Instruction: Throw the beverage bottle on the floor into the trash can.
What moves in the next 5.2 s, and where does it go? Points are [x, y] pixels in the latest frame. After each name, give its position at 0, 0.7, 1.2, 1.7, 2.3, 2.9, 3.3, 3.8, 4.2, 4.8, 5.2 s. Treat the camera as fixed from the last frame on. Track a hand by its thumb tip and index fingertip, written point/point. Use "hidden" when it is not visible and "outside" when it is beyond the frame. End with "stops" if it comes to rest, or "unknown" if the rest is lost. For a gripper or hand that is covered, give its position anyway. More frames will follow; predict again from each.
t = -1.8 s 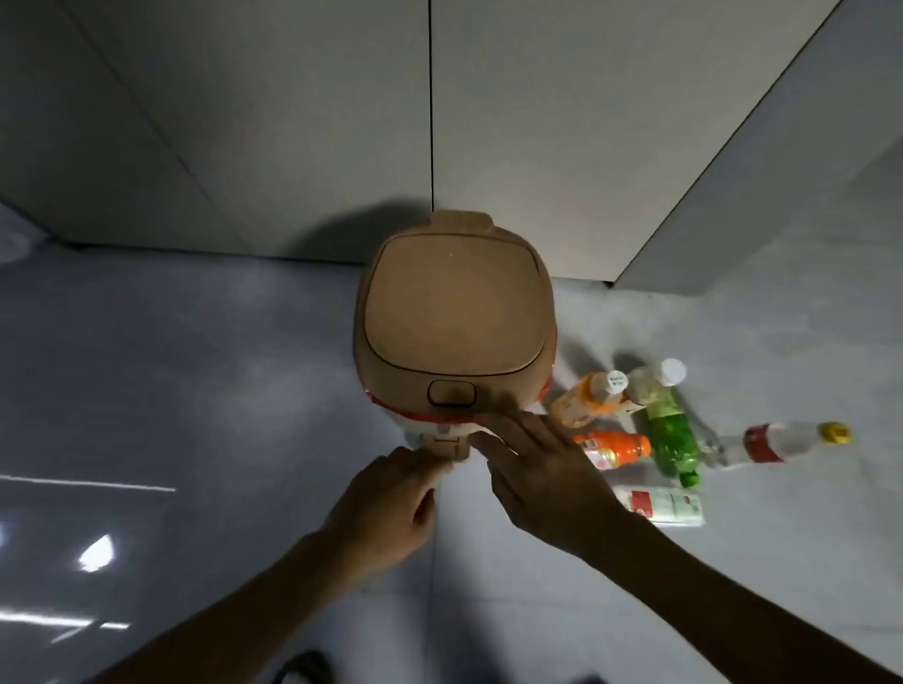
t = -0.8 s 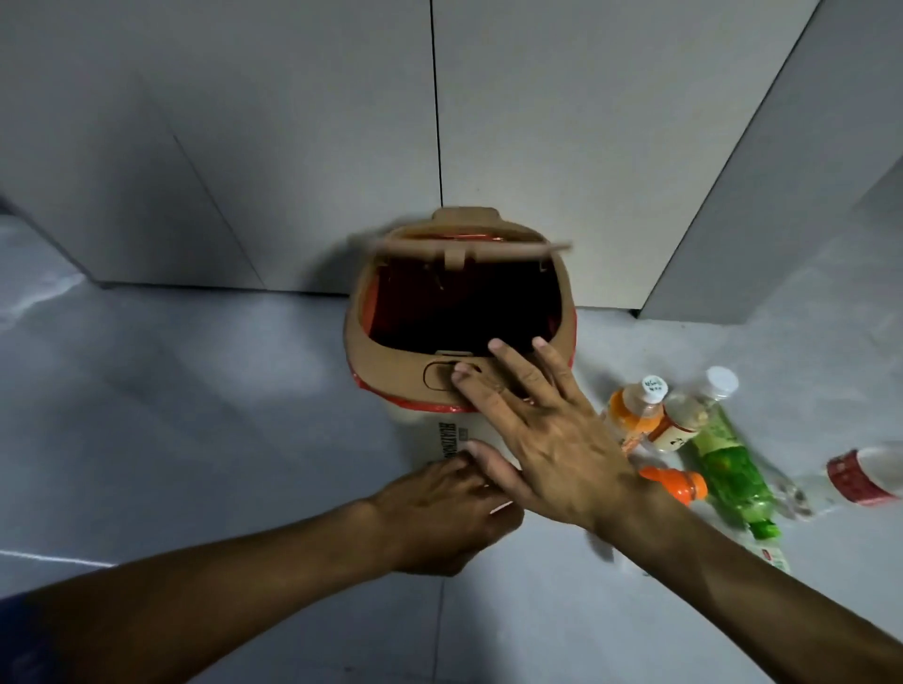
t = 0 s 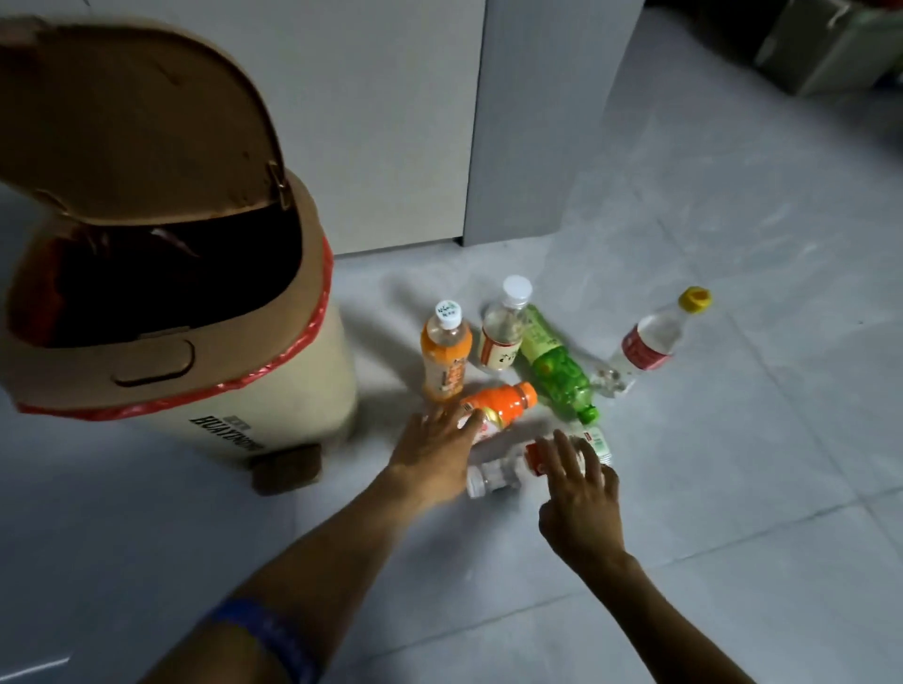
orange bottle with orange cap: [487, 412] [428, 503] [197, 470] [33, 185] [183, 273] [193, 285] [199, 292] stops
clear bottle with green neck band: [536, 461] [541, 510] [361, 344] [155, 152] [229, 230] [249, 269] stops
orange-label bottle with white cap: [446, 353] [446, 353] [446, 353] [446, 353] [446, 353] [446, 353] [446, 353] [440, 365] [200, 27] outside [135, 299]
clear bottle with cream label: [502, 329] [502, 329] [502, 329] [502, 329] [502, 329] [502, 329] [502, 329] [495, 333] [379, 62] [205, 248] [236, 273]
left hand: [460, 461]/[479, 408] [423, 527]/[416, 456] [183, 569]/[264, 396] [73, 218]/outside [185, 291]/[179, 235] [193, 262]/[196, 236] [447, 318]/[462, 283] [442, 344]/[443, 325] outside outside [116, 296]/[139, 277]
right hand: [554, 525]/[545, 449] [544, 549]/[537, 474] [355, 302]/[367, 195] [142, 114]/outside [227, 238]/[205, 205] [231, 220]/[222, 205] [502, 278]/[502, 245] [495, 311]/[504, 275] outside [178, 232]/[179, 181] [212, 251]/[216, 254]

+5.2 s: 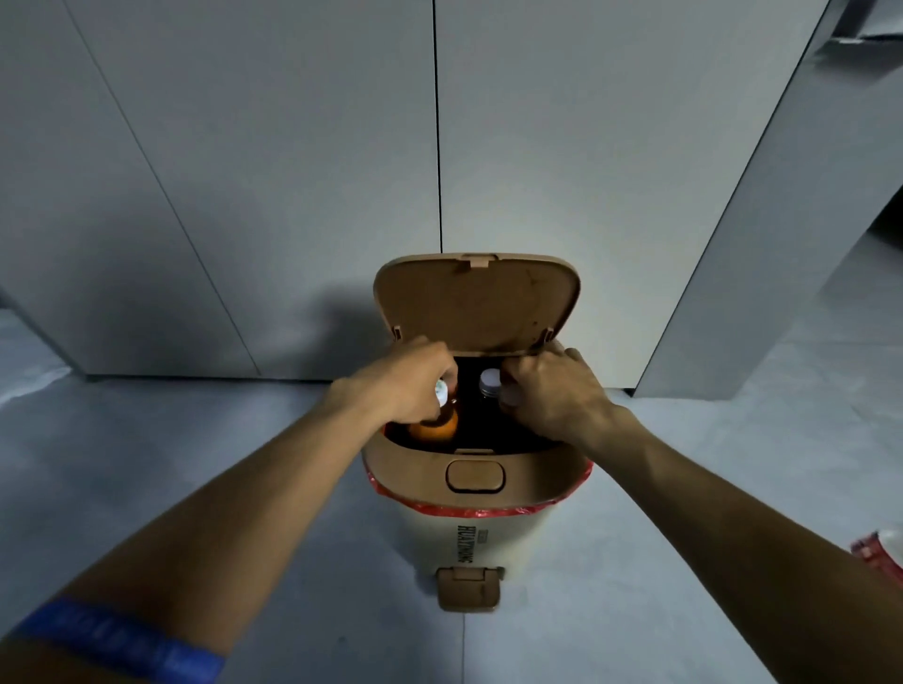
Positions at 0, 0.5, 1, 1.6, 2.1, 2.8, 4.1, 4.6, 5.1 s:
clear bottle with cream label: [514, 409] [519, 428] stops
green plastic bottle: [798, 592] [798, 592] [798, 592] [765, 535] [694, 530] [645, 520] [437, 375] [441, 370] [469, 419]
red-label bottle with yellow cap: [880, 554] [880, 554] [880, 554] [880, 554] [880, 554] [737, 511] [562, 327] [544, 356] [536, 392]
left hand: [428, 410]/[446, 399] [508, 392]/[513, 383] [717, 564]/[721, 541] [726, 638]/[769, 595] [703, 608]/[715, 573] [669, 596]/[682, 570] [475, 315]/[459, 296] [477, 307]/[467, 286] [468, 412]/[472, 391]
right hand: [506, 390]/[507, 393] [554, 387]/[541, 377] [789, 612]/[806, 570] [867, 589]/[876, 585] [895, 536]/outside [733, 549]/[766, 505] [557, 308]/[598, 278] [532, 339]/[560, 309] [513, 399]/[537, 356]

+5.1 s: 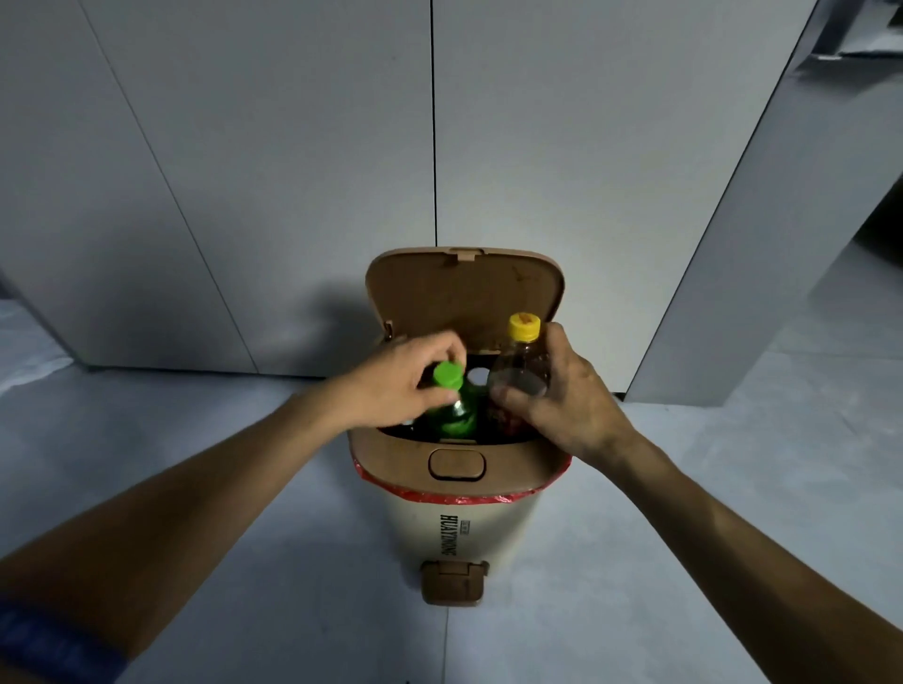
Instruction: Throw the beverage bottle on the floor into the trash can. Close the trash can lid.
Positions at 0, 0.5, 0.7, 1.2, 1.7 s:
brown trash can lid: [466, 296] [466, 296] [466, 296] [461, 317] [462, 378]
red-label bottle with yellow cap: [518, 384] [516, 427] [517, 429] [519, 434] hidden
left hand: [453, 404]/[458, 383] [438, 422]/[452, 403] [428, 420]/[436, 410] [418, 345]/[400, 301] [422, 466]/[410, 443]
right hand: [496, 392]/[521, 351] [508, 411]/[509, 414] [505, 407]/[507, 420] [495, 359]/[514, 316] [481, 467]/[497, 443]

